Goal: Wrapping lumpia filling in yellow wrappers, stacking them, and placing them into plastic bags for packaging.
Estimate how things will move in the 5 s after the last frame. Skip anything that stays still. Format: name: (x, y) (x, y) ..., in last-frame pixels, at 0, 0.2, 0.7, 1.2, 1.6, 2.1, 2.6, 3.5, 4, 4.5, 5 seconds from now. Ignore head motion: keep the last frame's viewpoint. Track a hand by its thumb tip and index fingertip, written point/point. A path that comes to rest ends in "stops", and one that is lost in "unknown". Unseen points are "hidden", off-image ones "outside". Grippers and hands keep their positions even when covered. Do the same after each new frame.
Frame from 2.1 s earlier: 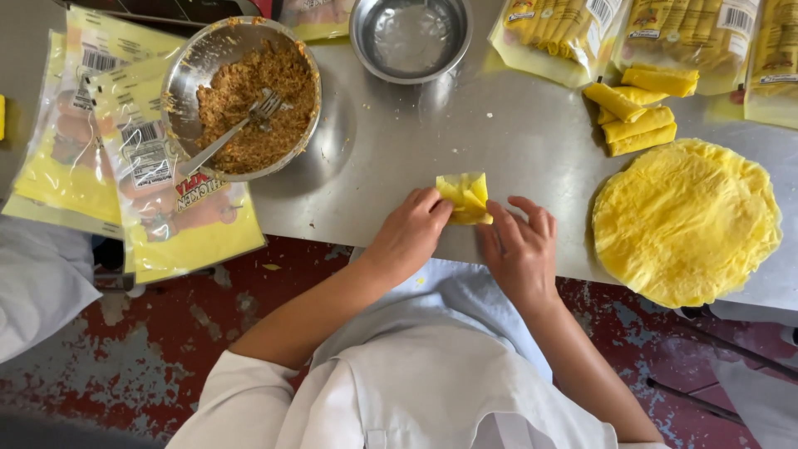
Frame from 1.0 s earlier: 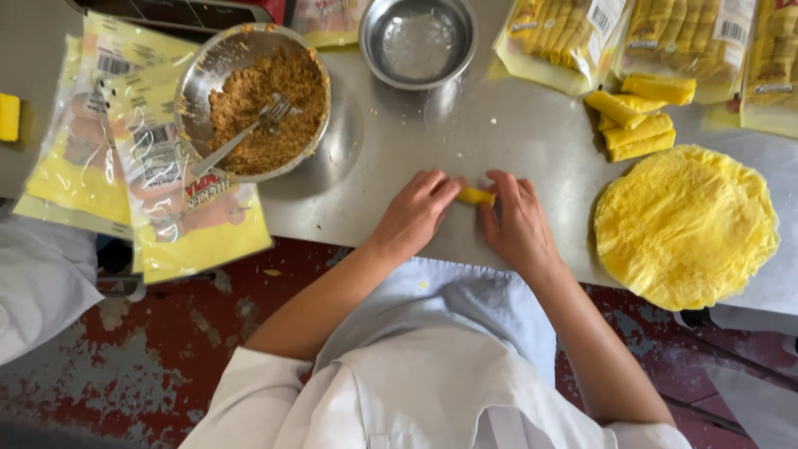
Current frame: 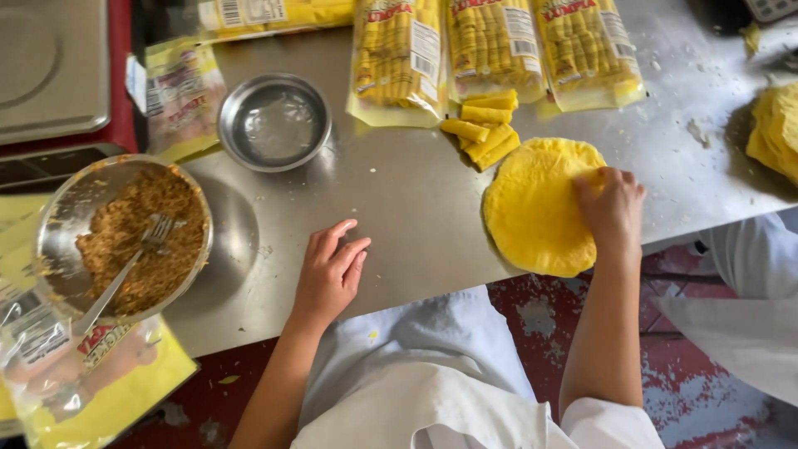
round yellow wrapper: (544, 207) (545, 214) (373, 249) (368, 248) (379, 237) (222, 218) (558, 202) stops
round yellow wrapper: hidden hidden hidden hidden hidden (420, 241) (405, 238) (402, 238) (400, 241) (403, 256) (330, 242)
yellow lumpia wrapper: hidden hidden hidden hidden hidden hidden hidden hidden hidden (452, 256) (499, 249)
left hand: (361, 253)/(368, 243) (359, 251)/(368, 243) (417, 288)/(407, 273) (390, 269)/(390, 266) (370, 263)/(377, 247) (215, 234)/(219, 230) (486, 224)/(501, 216) (439, 264)/(441, 262) (435, 265)/(425, 252) (370, 270)/(376, 256) (276, 241)/(276, 258)
right hand: (578, 183)/(600, 177) (598, 189)/(612, 185) (422, 255)/(428, 238) (435, 256)/(428, 257) (433, 246)/(430, 239) (471, 224)/(470, 235) (504, 254)/(487, 242) (447, 263)/(455, 251) (450, 266)/(444, 253) (469, 252)/(458, 241) (550, 217)/(546, 245)

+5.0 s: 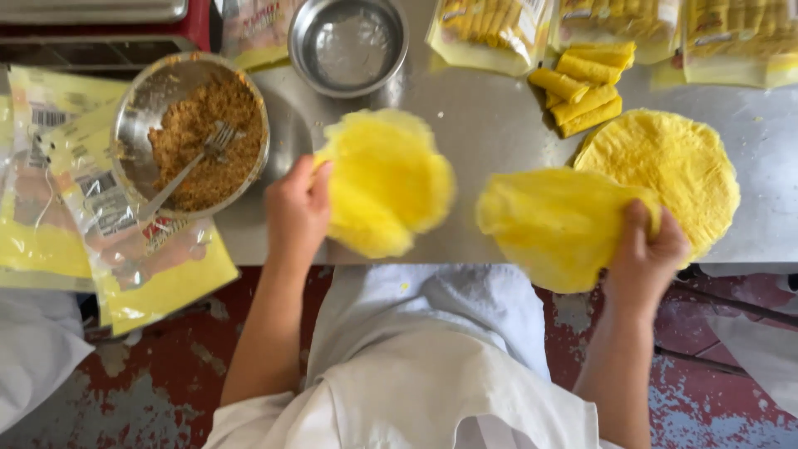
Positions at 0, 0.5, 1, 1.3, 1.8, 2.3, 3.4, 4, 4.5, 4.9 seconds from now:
round yellow wrapper: (382, 182) (638, 156) (647, 193) stops
yellow lumpia wrapper: (564, 227) (678, 295) (460, 297) (400, 187) (390, 215) (390, 214) (394, 203) (401, 190) (411, 181) (410, 182)
metal fork: (190, 170) (190, 170) (190, 170) (190, 170) (201, 165) (191, 173) (238, 193) (189, 173) stops
left hand: (328, 168)/(325, 185) (643, 129)/(655, 90) (462, 278)/(489, 271) (352, 188)/(371, 179) (153, 194)/(167, 191) (137, 215)/(164, 192) (208, 219)/(221, 208) (376, 223)/(380, 218) (392, 215)/(403, 200) (394, 216)/(407, 208)
right hand: (637, 202)/(623, 233) (738, 297)/(745, 262) (499, 270)/(499, 256) (465, 201)/(464, 216) (417, 273)/(411, 257) (417, 273)/(411, 254) (440, 236)/(428, 239) (431, 228)/(424, 220) (428, 228)/(421, 207) (423, 217)/(407, 205)

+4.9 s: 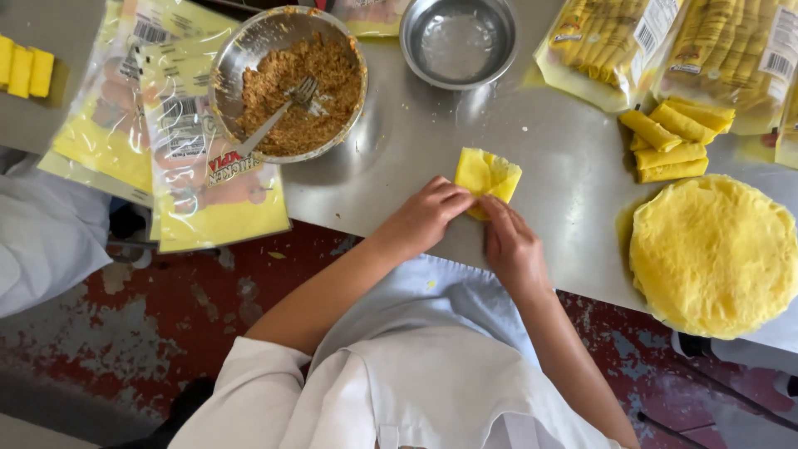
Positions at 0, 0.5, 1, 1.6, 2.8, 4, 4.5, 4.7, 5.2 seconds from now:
yellow lumpia wrapper: (486, 181) (489, 217) (487, 223) (490, 207) (492, 197) hidden hidden hidden hidden
bunch of yellow lumpia rolls: (667, 150) (667, 150) (667, 150) (667, 150) (667, 150) (585, 244) (575, 261) (573, 264) (595, 268)
left hand: (458, 210)/(473, 205) (488, 90)/(468, 59) (488, 207)/(506, 178) (468, 226)/(474, 223) (477, 202)/(483, 194) (601, 229)/(625, 209) (584, 257)/(605, 234) (572, 261)/(592, 239) (597, 273)/(625, 248)
right hand: (491, 217)/(481, 202) (505, 252)/(490, 235) (497, 257)/(487, 239) (512, 234)/(515, 220) (505, 211)/(500, 194) (600, 270)/(621, 239) (583, 276)/(585, 241) (581, 275)/(586, 245) (590, 276)/(595, 254)

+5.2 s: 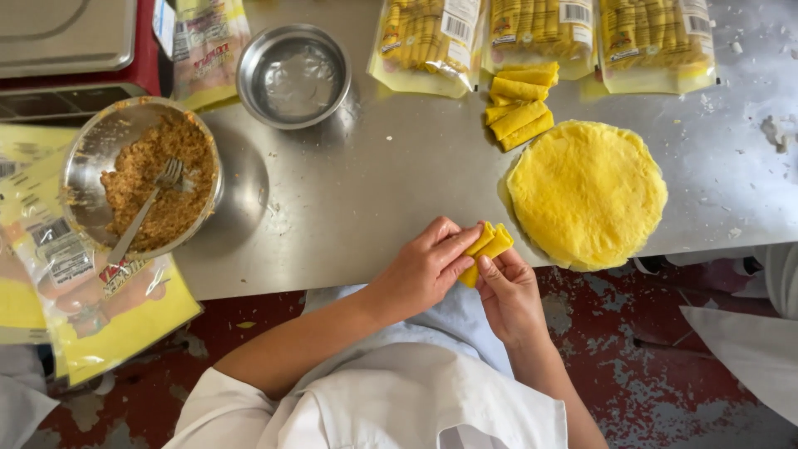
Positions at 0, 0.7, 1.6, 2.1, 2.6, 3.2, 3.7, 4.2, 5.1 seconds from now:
yellow lumpia roll: (519, 90) (519, 90) (519, 90) (519, 90) (519, 90) (519, 90) (519, 90) (519, 90) (463, 227)
bunch of yellow lumpia rolls: (485, 249) (515, 245) (518, 247) (497, 232) (507, 248) (511, 237) (541, 240) (532, 234) (485, 250)
left hand: (471, 260)/(484, 229) (488, 196)/(492, 186) (493, 186)/(497, 174) (490, 269)/(488, 200) (495, 127)/(498, 116) (480, 223)/(502, 207) (513, 220)/(512, 214) (504, 144)/(499, 141) (454, 241)/(471, 210)
right hand: (482, 259)/(482, 236) (519, 244)/(516, 218) (519, 252)/(523, 225) (496, 241)/(495, 214) (493, 238)/(499, 214) (501, 231)/(504, 208) (534, 229)/(540, 207) (514, 226)/(521, 208) (480, 250)/(477, 231)

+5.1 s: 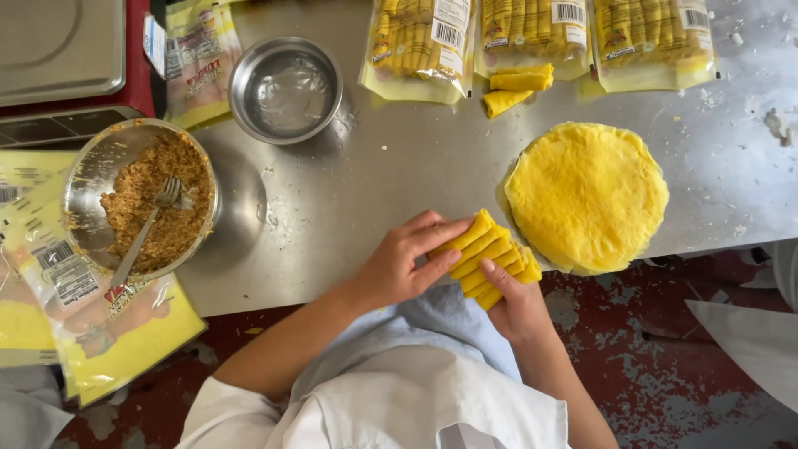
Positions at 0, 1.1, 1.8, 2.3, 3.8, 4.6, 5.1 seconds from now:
bunch of yellow lumpia rolls: (489, 259) (318, 282) (280, 350) (373, 345) (349, 307) (314, 327) (348, 279)
filled plastic lumpia bag: (420, 37) (405, 14) (335, 212) (335, 212) (335, 212) (347, 200) (370, 194)
left hand: (456, 252)/(473, 220) (310, 307)/(306, 254) (280, 398)/(254, 316) (283, 329)/(292, 307) (302, 321)/(296, 294) (328, 361)/(280, 301) (365, 313)/(319, 265)
right hand: (484, 257)/(480, 238) (431, 61)/(424, 33) (319, 407)/(316, 305) (377, 345)/(357, 307) (351, 309)/(347, 278) (351, 335)/(364, 271) (379, 302)/(373, 305)

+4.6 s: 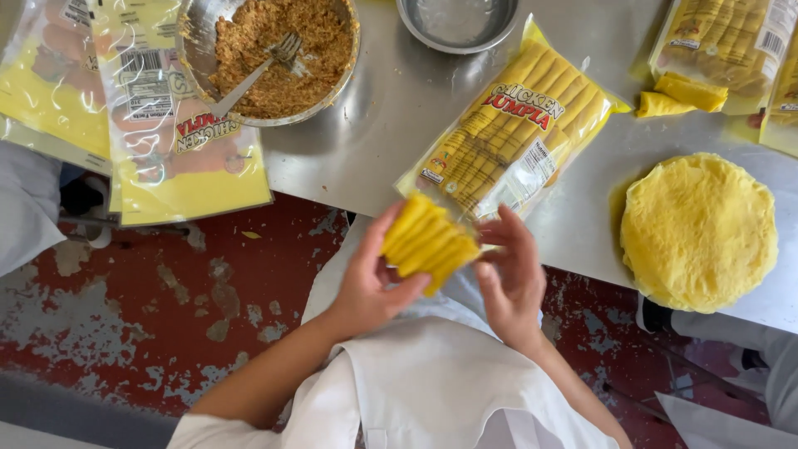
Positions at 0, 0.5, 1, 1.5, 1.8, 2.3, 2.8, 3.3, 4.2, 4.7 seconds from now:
bunch of yellow lumpia rolls: (428, 243) (462, 213) (489, 178) hidden hidden hidden hidden hidden hidden hidden
filled plastic lumpia bag: (511, 131) (516, 137) (518, 139) (538, 133) (535, 137) (526, 135) (511, 148) (511, 148) (513, 133) (511, 132)
yellow lumpia roll: (691, 92) (691, 92) (691, 92) (691, 92) (691, 92) (712, 97) (656, 151) (579, 157) (422, 196) (445, 171)
left hand: (428, 281)/(402, 203) (467, 253)/(434, 187) (497, 224)/(469, 155) (547, 175)/(560, 158) (653, 125)/(646, 109) (681, 119)/(681, 99) (672, 155)/(702, 136) (574, 61)/(563, 65) (407, 221)/(405, 192) (423, 191)/(408, 166)
right hand: (477, 264)/(503, 209) (488, 247)/(488, 246) (489, 242)/(496, 221) (482, 230)/(478, 181) (487, 231)/(486, 189) (482, 230)/(484, 196) (660, 178)/(669, 162) (594, 182)/(614, 165) (447, 210)/(444, 206) (450, 209)/(443, 206)

